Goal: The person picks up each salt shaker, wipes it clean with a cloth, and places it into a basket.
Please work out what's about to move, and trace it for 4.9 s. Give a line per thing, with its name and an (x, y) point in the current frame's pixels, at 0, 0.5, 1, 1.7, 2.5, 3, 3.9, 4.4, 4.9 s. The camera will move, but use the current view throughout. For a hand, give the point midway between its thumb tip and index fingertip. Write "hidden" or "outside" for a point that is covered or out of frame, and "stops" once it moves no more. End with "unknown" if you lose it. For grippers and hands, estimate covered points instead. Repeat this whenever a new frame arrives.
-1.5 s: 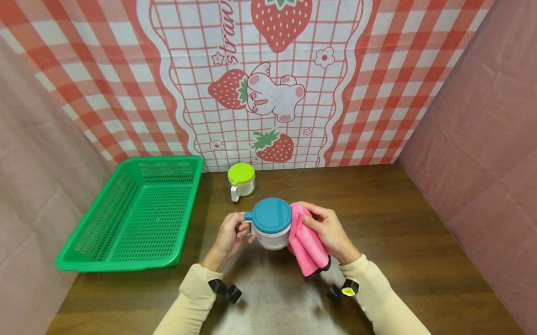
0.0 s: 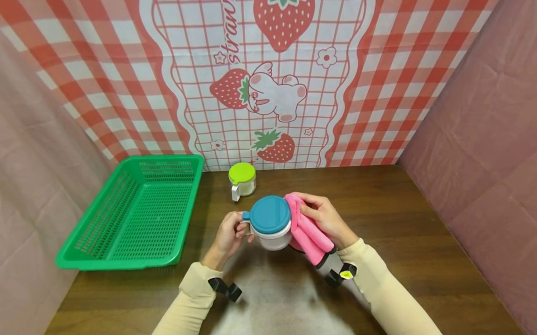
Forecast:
salt shaker with blue lid: (271, 223) (268, 223) (268, 225) (269, 231) (269, 234) (269, 232) (269, 229) (268, 228) (265, 226)
right hand: (298, 200) (295, 200) (297, 201) (295, 206) (287, 205) (289, 203) (293, 204) (292, 204) (290, 207)

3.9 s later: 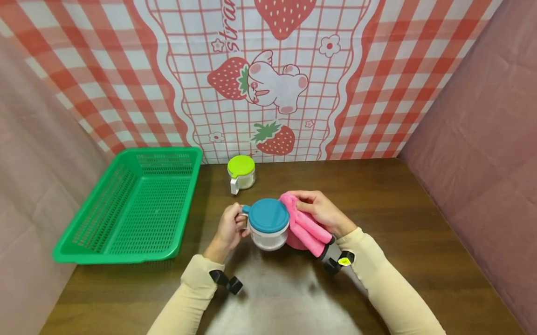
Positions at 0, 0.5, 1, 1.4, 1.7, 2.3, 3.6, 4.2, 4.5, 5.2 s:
salt shaker with blue lid: (268, 224) (268, 223) (265, 222) (264, 226) (264, 232) (260, 228) (262, 233) (261, 235) (264, 238) (267, 243)
pink cloth: (305, 226) (304, 227) (301, 231) (300, 231) (298, 230) stops
right hand: (293, 198) (292, 199) (290, 202) (287, 203) (281, 204) (275, 201) (276, 202) (275, 203) (271, 205) (267, 211)

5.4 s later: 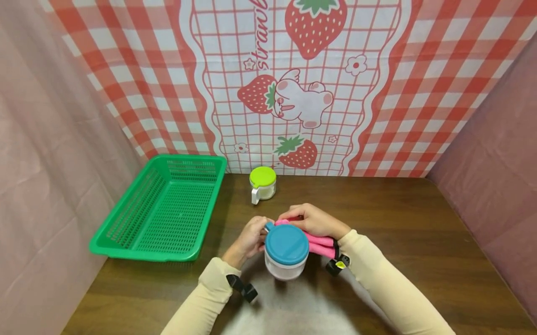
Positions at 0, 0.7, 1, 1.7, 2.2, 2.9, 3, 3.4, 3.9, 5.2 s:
salt shaker with blue lid: (286, 251) (282, 241) (278, 238) (279, 229) (277, 222) (274, 218) (274, 217) (275, 219) stops
pink cloth: (317, 242) (317, 247) (311, 241) (313, 234) (309, 235) (304, 240) (304, 241) (306, 242) (308, 242) (315, 230)
left hand: (275, 227) (268, 218) (265, 214) (262, 213) (256, 214) (253, 215) (253, 216) stops
right hand: (285, 223) (292, 219) (297, 211) (304, 203) (309, 204) (307, 210) (307, 211) (307, 212) (307, 211) (313, 202)

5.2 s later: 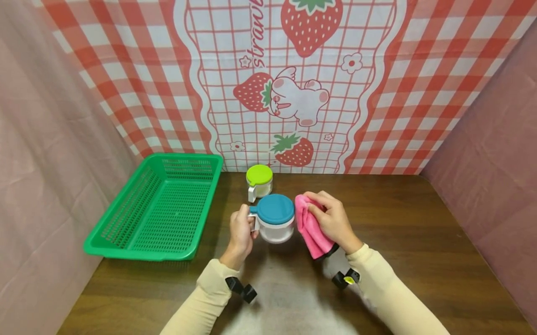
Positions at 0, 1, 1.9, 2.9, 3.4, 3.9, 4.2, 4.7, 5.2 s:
salt shaker with blue lid: (275, 219) (275, 221) (277, 221) (275, 229) (278, 238) (284, 244) (287, 242) (288, 240) (286, 235)
pink cloth: (312, 228) (304, 221) (305, 217) (304, 229) (296, 228) (295, 226) (296, 224) (302, 223) (309, 225)
left hand: (253, 216) (255, 216) (259, 217) (263, 218) (268, 220) (271, 222) (273, 224) (275, 224) (269, 223)
right hand: (309, 200) (298, 197) (302, 206) (295, 220) (287, 222) (286, 217) (289, 212) (295, 210) (303, 211)

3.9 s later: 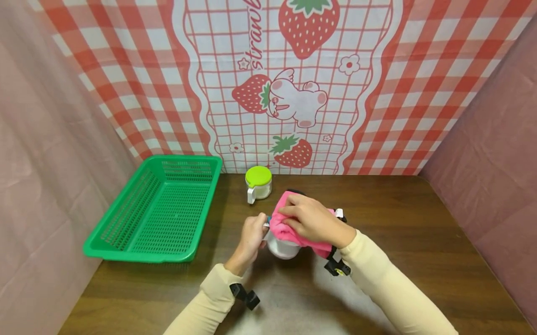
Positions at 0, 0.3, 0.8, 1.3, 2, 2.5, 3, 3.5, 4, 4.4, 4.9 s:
salt shaker with blue lid: (283, 245) (286, 243) (287, 241) (285, 236) (279, 233) (274, 233) (275, 235) (276, 240) (280, 246) (284, 246) (287, 244)
pink cloth: (294, 227) (295, 225) (301, 223) (308, 226) (308, 228) (303, 229) (300, 232) (297, 233) (295, 233) (301, 232) (306, 232)
right hand: (285, 218) (288, 213) (294, 211) (302, 212) (302, 215) (298, 220) (294, 223) (290, 227) (289, 224) (293, 219) (299, 215)

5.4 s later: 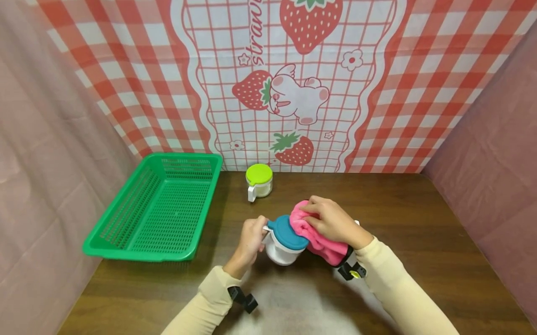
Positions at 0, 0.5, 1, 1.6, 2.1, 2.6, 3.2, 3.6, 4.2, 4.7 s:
pink cloth: (313, 234) (316, 236) (313, 235) (310, 236) (304, 237) (300, 236) (307, 234) (315, 236) stops
right hand: (307, 215) (309, 217) (308, 222) (304, 223) (300, 229) (293, 228) (301, 217) (310, 218) stops

